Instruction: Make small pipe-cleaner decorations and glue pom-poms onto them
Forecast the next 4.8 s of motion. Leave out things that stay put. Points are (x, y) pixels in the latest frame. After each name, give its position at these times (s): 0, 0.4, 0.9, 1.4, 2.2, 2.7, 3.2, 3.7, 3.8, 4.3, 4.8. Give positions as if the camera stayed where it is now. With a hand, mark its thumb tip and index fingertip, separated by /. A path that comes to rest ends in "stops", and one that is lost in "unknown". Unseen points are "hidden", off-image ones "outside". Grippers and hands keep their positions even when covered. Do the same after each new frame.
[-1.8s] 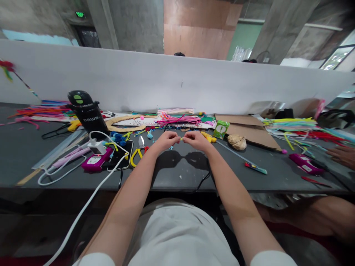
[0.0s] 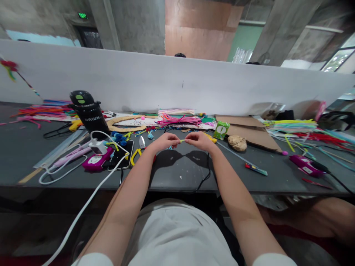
left hand: (182, 143)/(180, 145) (181, 139)/(179, 143) (179, 136)/(178, 139) (180, 142)/(180, 145) (182, 138)/(182, 141) (183, 139)/(181, 142) (177, 137)/(177, 142) (182, 144)/(181, 147) (183, 141)/(182, 144) (181, 137)/(180, 142) (181, 135)/(179, 139)

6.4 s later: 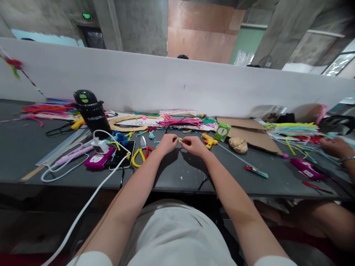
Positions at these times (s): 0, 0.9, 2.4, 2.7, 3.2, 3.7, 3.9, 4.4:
yellow-green pipe cleaner: (180, 140) (186, 137) (189, 142) (186, 136) (178, 136) (185, 141) (188, 143) (182, 134)
left hand: (179, 140)/(179, 143) (187, 140)/(184, 144) (186, 146)/(185, 148) (185, 138)/(184, 141) (176, 137)/(176, 140) (179, 149)/(183, 149) (185, 146)/(185, 148) (180, 136)/(181, 139)
right hand: (182, 144)/(182, 146) (188, 134)/(188, 138) (186, 137)/(189, 138) (188, 135)/(189, 136) (181, 144)/(183, 146) (185, 142)/(186, 145) (187, 138)/(189, 141) (184, 140)/(186, 145)

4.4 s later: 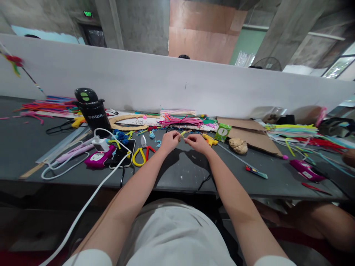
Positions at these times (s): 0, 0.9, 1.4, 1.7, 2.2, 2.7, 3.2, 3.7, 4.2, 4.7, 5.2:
yellow-green pipe cleaner: (183, 134) (184, 135) (183, 141) (187, 144) (185, 135) (183, 139) (182, 142) (185, 138) (180, 130) stops
left hand: (181, 136)/(181, 139) (184, 137)/(182, 137) (180, 143)/(181, 144) (186, 148)/(186, 148) (185, 137)/(183, 138) (180, 141)/(181, 141) (179, 145)/(181, 146) (185, 139)/(186, 138) (186, 135)/(184, 135) (186, 136)/(183, 137) (185, 137)/(183, 138)
right hand: (184, 140)/(186, 145) (185, 140)/(187, 145) (183, 143)/(185, 147) (186, 139)/(188, 142) (185, 137)/(187, 142) (183, 145)/(182, 146) (184, 145)/(182, 146) (186, 135)/(187, 137) stops

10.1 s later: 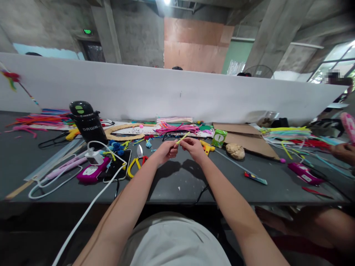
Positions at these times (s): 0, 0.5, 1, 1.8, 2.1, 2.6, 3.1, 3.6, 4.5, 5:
yellow-green pipe cleaner: (181, 140) (181, 139) (181, 139) (182, 142) (180, 141) (178, 141) (177, 144) (177, 146) (178, 147) (175, 149)
right hand: (181, 142)/(180, 143) (181, 143)/(180, 143) (183, 142)/(181, 142) (183, 142)/(182, 142) (183, 141)/(182, 140) (180, 145)/(178, 143) (179, 146)/(177, 147) (178, 148)/(177, 150) (179, 148)/(177, 150) (200, 143)/(204, 146)

